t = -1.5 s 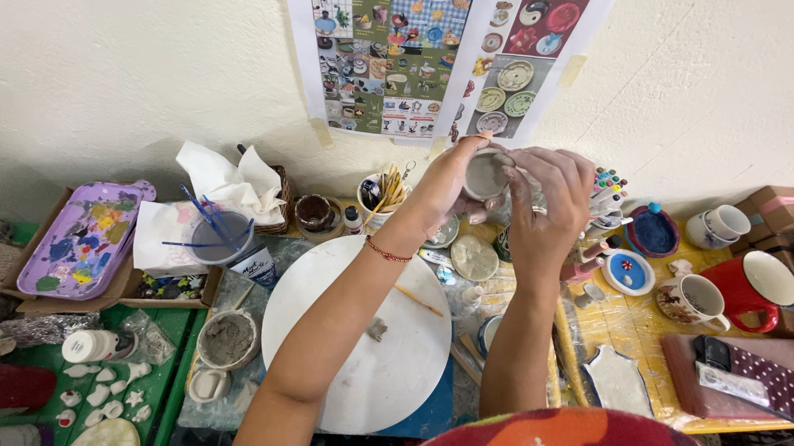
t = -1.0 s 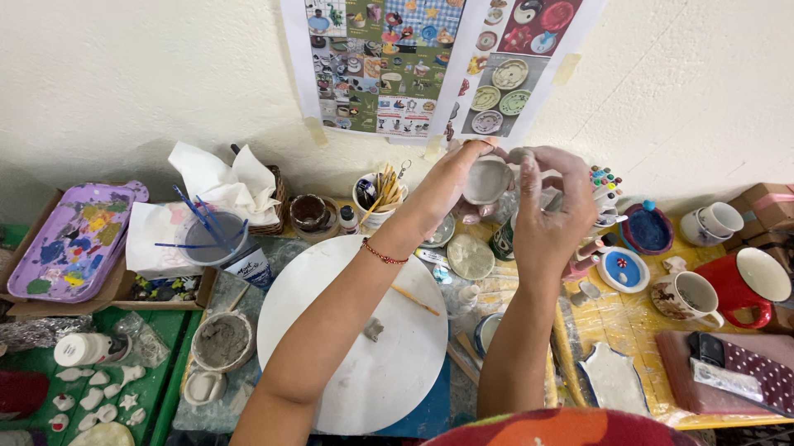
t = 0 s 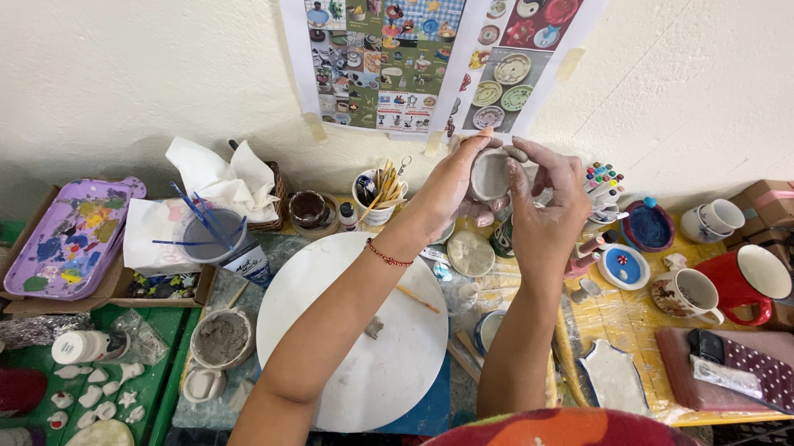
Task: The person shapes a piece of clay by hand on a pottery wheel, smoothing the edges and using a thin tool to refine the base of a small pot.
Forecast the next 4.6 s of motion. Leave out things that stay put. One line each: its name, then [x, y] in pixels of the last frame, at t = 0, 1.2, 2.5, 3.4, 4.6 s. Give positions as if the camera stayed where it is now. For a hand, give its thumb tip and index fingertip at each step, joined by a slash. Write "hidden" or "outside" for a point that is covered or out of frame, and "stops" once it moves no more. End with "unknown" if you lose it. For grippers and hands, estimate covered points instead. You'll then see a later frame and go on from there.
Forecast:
left hand: [484, 130]/[511, 161] [495, 140]/[512, 147] [491, 138]/[504, 145] [489, 146]/[500, 144] [494, 142]/[500, 140]
right hand: [508, 169]/[522, 143] [537, 158]/[539, 142] [526, 163]/[534, 141] [527, 164]/[535, 143] [519, 168]/[538, 145]

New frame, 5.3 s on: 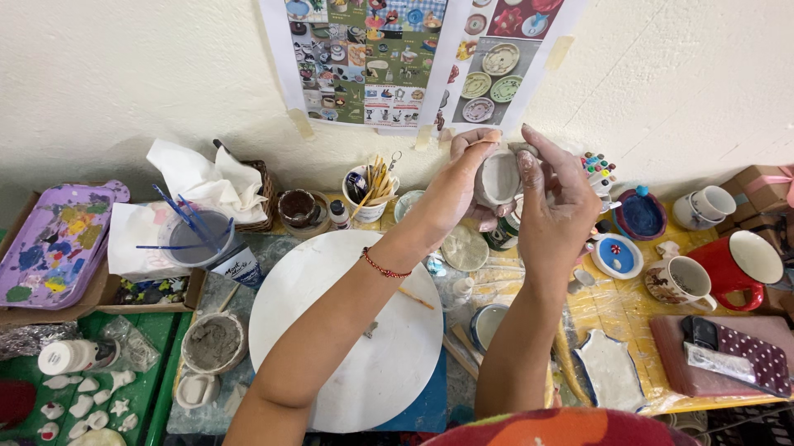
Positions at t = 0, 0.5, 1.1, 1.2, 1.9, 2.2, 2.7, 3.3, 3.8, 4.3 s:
small gray clay pot: [500, 177] [498, 176] [497, 179] [496, 181] [385, 266] [339, 319] [333, 326] [361, 332] [359, 342] [357, 345]
thin yellow brush tool: [416, 299] [416, 299] [416, 299] [416, 299] [416, 299] [416, 299] [404, 298] [545, 339] [458, 342] [424, 319]
left hand: [487, 138]/[496, 138] [485, 137]/[494, 135] [487, 134]/[497, 132] [483, 144]/[494, 146] [366, 254]/[390, 238] [336, 315]/[345, 301] [351, 347]/[325, 293] [381, 351]/[351, 297] [378, 364]/[366, 316] [376, 367]/[363, 320]
right hand: [524, 158]/[531, 132] [524, 159]/[531, 135] [508, 168]/[526, 138] [508, 167]/[527, 139] [444, 215]/[442, 181] [412, 283]/[408, 254] [422, 311]/[423, 301] [551, 341]/[552, 340] [472, 343]/[476, 335] [429, 317]/[433, 313]

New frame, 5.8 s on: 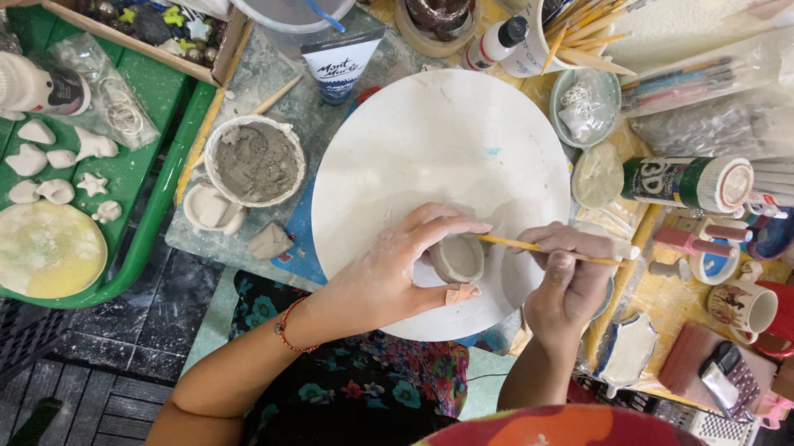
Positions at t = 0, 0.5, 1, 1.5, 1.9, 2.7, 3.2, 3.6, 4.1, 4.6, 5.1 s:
small gray clay pot: [458, 256] [457, 256] [457, 257] [457, 261] [459, 287] [457, 273] [455, 287] [452, 332] [447, 339] stops
thin yellow brush tool: [550, 250] [554, 249] [548, 252] [675, 359] [636, 328] [544, 320] [550, 329] [524, 351] [519, 354] [525, 360] [519, 355]
left hand: [468, 300]/[487, 232] [469, 300]/[484, 232] [466, 301]/[485, 234] [466, 300]/[482, 205] [478, 337]/[504, 237] [480, 294]/[479, 217] [473, 288]/[477, 246] [482, 295]/[474, 329] [487, 303]/[465, 342] [486, 305]/[473, 344] [471, 307]/[471, 341]
right hand: [560, 252]/[555, 241] [572, 250]/[563, 241] [573, 256]/[566, 245] [701, 373]/[691, 357] [654, 332]/[640, 333] [569, 328]/[551, 321] [572, 337]/[556, 330] [539, 356]/[539, 348] [535, 353]/[530, 343] [537, 357]/[539, 345] [525, 353]/[530, 344]

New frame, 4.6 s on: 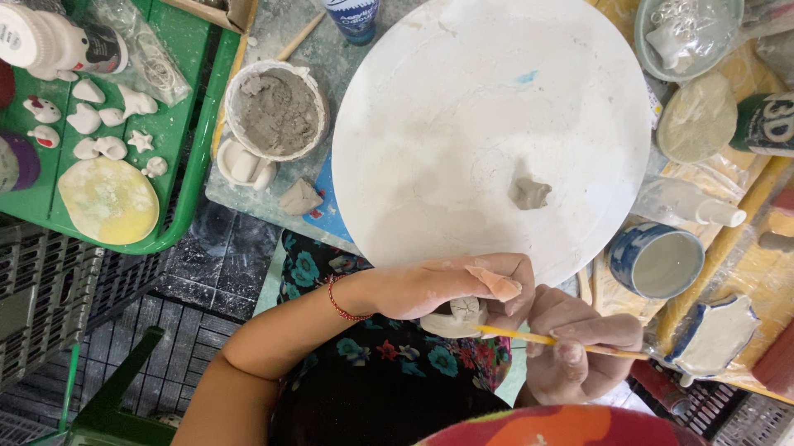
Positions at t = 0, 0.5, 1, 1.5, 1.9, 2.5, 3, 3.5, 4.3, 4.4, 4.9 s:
small gray clay pot: [454, 317] [457, 314] [444, 300] [437, 275] [438, 274] [443, 273] [447, 272] [453, 268] [452, 270] [450, 269] [443, 270]
thin yellow brush tool: [560, 342] [552, 336] [624, 338] [569, 233] [562, 235] [555, 232] [630, 256] [688, 275] [522, 295] [521, 295] [528, 280]
gray clay lump: [530, 193] [530, 193] [530, 193] [518, 203] [510, 213] [518, 216] [527, 224] stops
left hand: [506, 279]/[491, 320] [492, 279]/[493, 315] [482, 261]/[488, 279] [457, 228]/[469, 236] [459, 230]/[469, 234] [461, 230]/[467, 233] [461, 231]/[467, 235] [464, 228]/[464, 229] [466, 234]/[468, 232] stops
right hand: [571, 342]/[576, 329] [556, 336]/[565, 326] [673, 332]/[641, 320] [527, 209]/[543, 193] [530, 212]/[541, 201] [538, 224]/[551, 213] [574, 244]/[587, 240] [669, 264]/[690, 260] [505, 273]/[518, 262] [507, 275]/[515, 260] [499, 268]/[509, 246]

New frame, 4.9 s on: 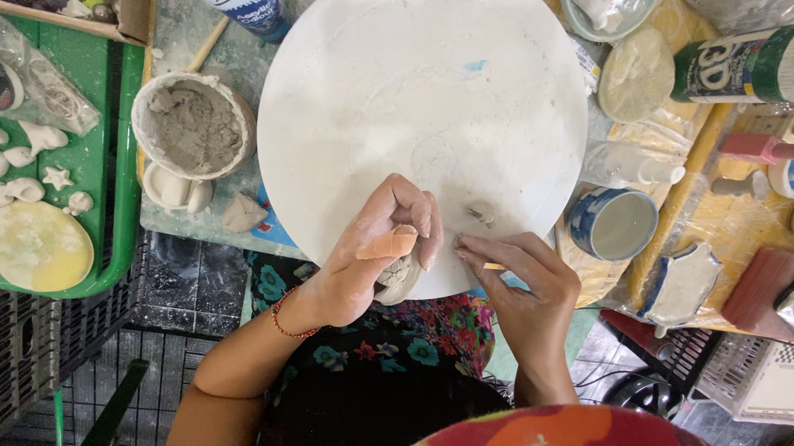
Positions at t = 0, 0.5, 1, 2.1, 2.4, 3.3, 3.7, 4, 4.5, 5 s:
thin yellow brush tool: [495, 266] [486, 265] [492, 278] [489, 269] [496, 269] [487, 272] [496, 278] [501, 276] [495, 275] [514, 275]
right hand: [466, 258]/[471, 235] [474, 249]/[472, 232] [465, 261]/[478, 236] [454, 267]/[458, 240] [458, 263]/[464, 237] [451, 264]/[480, 235] [450, 273]/[474, 237] [446, 294]/[473, 239] [447, 280]/[466, 239] [452, 284]/[484, 236]

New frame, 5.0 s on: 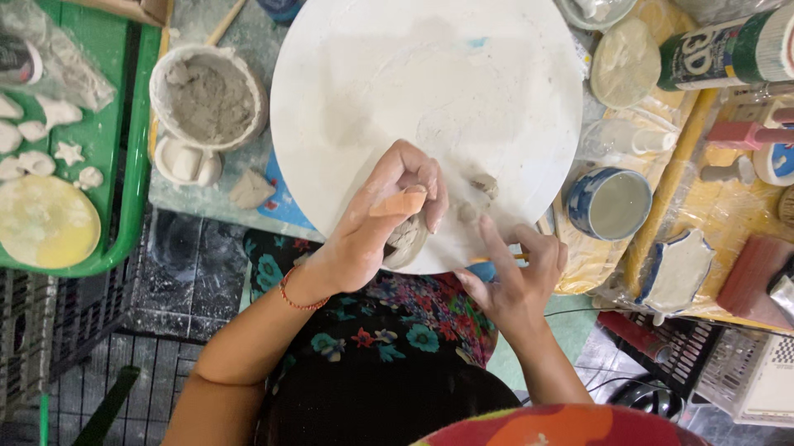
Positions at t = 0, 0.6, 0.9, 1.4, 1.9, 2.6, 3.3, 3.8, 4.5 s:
small gray clay pot: [404, 240] [397, 243] [400, 242] [407, 241] [423, 255] [414, 265] [410, 262] [409, 267] [415, 271]
thin yellow brush tool: [510, 256] [574, 321] [545, 276] [524, 250] [528, 236] [500, 274] [501, 240] [493, 244] [492, 244]
left hand: [416, 195]/[424, 194] [406, 194]/[413, 193] [415, 204]/[420, 200] [419, 200]/[420, 203] [436, 218]/[441, 215] [431, 224]/[439, 226] [425, 216]/[448, 231] [427, 223]/[447, 230] [438, 230]/[454, 231]
right hand: [450, 267]/[480, 220] [591, 336]/[558, 268] [545, 270]/[544, 263] [519, 235]/[524, 243] [530, 223]/[533, 227] [516, 270]/[515, 263] [501, 234]/[510, 235] [498, 237]/[506, 241] [497, 235]/[501, 241]

